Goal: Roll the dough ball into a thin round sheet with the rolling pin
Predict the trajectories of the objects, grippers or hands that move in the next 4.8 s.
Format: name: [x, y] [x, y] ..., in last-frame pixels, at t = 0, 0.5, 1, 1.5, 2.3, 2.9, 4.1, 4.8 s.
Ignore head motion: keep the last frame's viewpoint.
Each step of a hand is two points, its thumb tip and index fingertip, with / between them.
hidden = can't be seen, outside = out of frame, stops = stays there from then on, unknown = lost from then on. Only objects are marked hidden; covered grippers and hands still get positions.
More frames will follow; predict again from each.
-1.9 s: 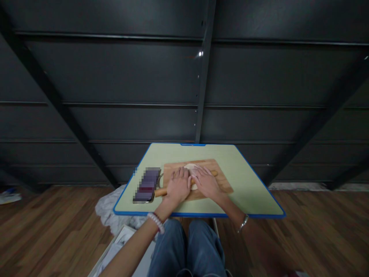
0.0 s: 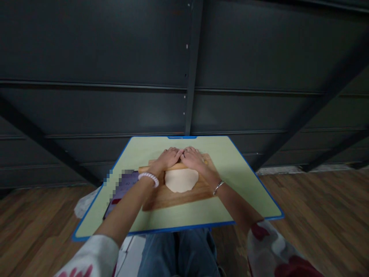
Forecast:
wooden rolling pin: [174, 166] [174, 172] [175, 181] [176, 185] [176, 174] [178, 167] [177, 172] [173, 175]
left hand: [181, 153]/[181, 153] [181, 164]/[181, 161] [183, 180]/[185, 169] [180, 191]/[183, 177] [178, 169]/[179, 162] [180, 156]/[180, 155] [177, 163]/[178, 159] [174, 169]/[178, 161]
right hand: [182, 154]/[183, 154] [184, 166]/[184, 159] [186, 185]/[185, 173] [196, 191]/[190, 180] [188, 176]/[191, 164] [188, 162]/[187, 160] [185, 183]/[188, 172] [176, 202]/[185, 180]

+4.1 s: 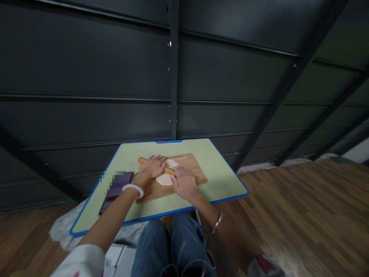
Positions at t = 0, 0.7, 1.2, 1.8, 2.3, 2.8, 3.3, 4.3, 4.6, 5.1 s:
wooden rolling pin: [165, 169] [162, 171] [164, 169] [167, 167] [166, 163] [165, 162] [165, 162] [165, 163] [165, 163] [165, 168]
left hand: [166, 162]/[166, 159] [163, 166]/[166, 161] [166, 163]/[166, 160] [171, 159]/[168, 161] [174, 154]/[171, 155] [174, 153]/[170, 156] [173, 151]/[168, 156] [172, 153]/[168, 155] [172, 154]/[167, 156] [171, 159]/[168, 161]
right hand: [172, 176]/[175, 168] [165, 191]/[172, 173] [171, 184]/[175, 168] [176, 171]/[178, 162] [181, 159]/[180, 158] [180, 156]/[180, 157] [180, 152]/[180, 153] [181, 156]/[178, 157] [181, 157]/[180, 157] [183, 161]/[182, 162]

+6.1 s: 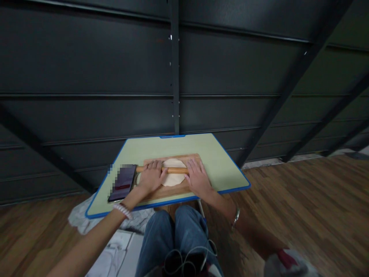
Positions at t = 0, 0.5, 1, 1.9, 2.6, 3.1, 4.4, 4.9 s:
wooden rolling pin: [168, 170] [165, 167] [164, 165] [167, 168] [166, 174] [162, 172] [158, 173] [161, 170]
left hand: [166, 169]/[162, 162] [168, 166]/[163, 157] [166, 159]/[161, 155] [171, 169]/[165, 159] [166, 189]/[163, 175] [157, 188]/[154, 177] [147, 193]/[152, 179] [160, 184]/[161, 178]
right hand: [184, 174]/[186, 163] [179, 154]/[179, 150] [168, 149]/[169, 147] [182, 160]/[178, 156] [168, 161]/[165, 155] [154, 160]/[152, 159] [153, 160]/[154, 160] [172, 168]/[169, 162]

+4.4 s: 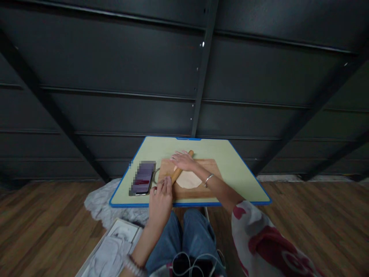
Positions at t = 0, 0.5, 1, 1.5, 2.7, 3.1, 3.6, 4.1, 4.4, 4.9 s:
wooden rolling pin: [176, 174] [178, 171] [180, 168] [176, 162] [183, 167] [185, 161] [187, 160] [186, 160] [183, 165] [188, 175]
left hand: [166, 192]/[171, 179] [179, 185]/[180, 179] [185, 169]/[177, 159] [181, 156]/[176, 152] [184, 170]/[184, 161] [188, 159]/[185, 159] [191, 154]/[189, 155] [189, 156]/[187, 152] [189, 166]/[185, 158] [189, 191]/[186, 176]
right hand: [171, 160]/[171, 160] [190, 171]/[187, 164] [188, 165]/[185, 161] [180, 151]/[179, 151] [190, 176]/[192, 166] [193, 168]/[194, 161] [195, 158]/[196, 154] [196, 159]/[196, 156] [196, 169]/[194, 161] [195, 171]/[191, 164]

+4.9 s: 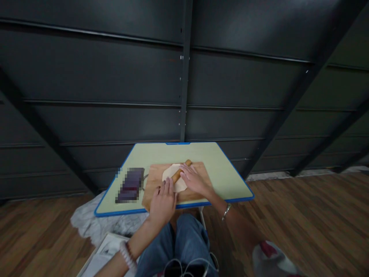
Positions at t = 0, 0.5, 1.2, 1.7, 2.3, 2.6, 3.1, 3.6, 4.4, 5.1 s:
wooden rolling pin: [175, 178] [167, 178] [164, 178] [170, 181] [170, 175] [170, 181] [170, 187] [191, 165] [221, 157] [215, 159]
round sheet of dough: [176, 178] [176, 178] [176, 178] [176, 178] [176, 178] [176, 178] [176, 178] [176, 178] [176, 175] [164, 167]
left hand: [175, 193]/[173, 179] [167, 189]/[165, 178] [162, 187]/[159, 178] [166, 183]/[170, 177] [172, 172]/[173, 167] [169, 185]/[171, 175] [164, 196]/[169, 184] [180, 196]/[182, 183] [186, 182]/[186, 176] [162, 160]/[163, 161]
right hand: [182, 174]/[178, 167] [166, 170]/[164, 165] [161, 168]/[161, 168] [182, 186]/[179, 178] [183, 173]/[183, 167] [184, 185]/[182, 178] [184, 191]/[182, 186] [202, 187]/[201, 179] [224, 169]/[218, 171] [220, 170]/[215, 173]

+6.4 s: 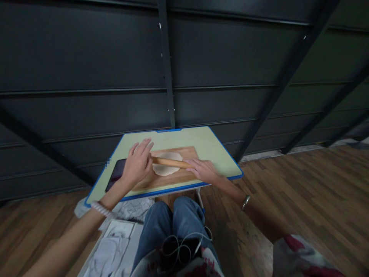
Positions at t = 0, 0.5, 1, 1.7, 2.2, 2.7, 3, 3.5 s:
wooden rolling pin: [174, 163] [167, 167] [167, 160] [167, 158] [165, 168] [165, 167] [162, 158] [162, 158]
left hand: [152, 157]/[156, 144] [161, 174]/[160, 163] [163, 154]/[158, 151] [158, 150]/[156, 147] [162, 176]/[155, 164] [162, 177]/[156, 166] [155, 157]/[150, 153] [155, 156]/[157, 152]
right hand: [190, 170]/[186, 161] [184, 167]/[180, 161] [177, 152]/[176, 147] [178, 147]/[178, 145] [183, 168]/[177, 161] [171, 163]/[170, 153] [161, 151]/[159, 147] [161, 150]/[162, 149]

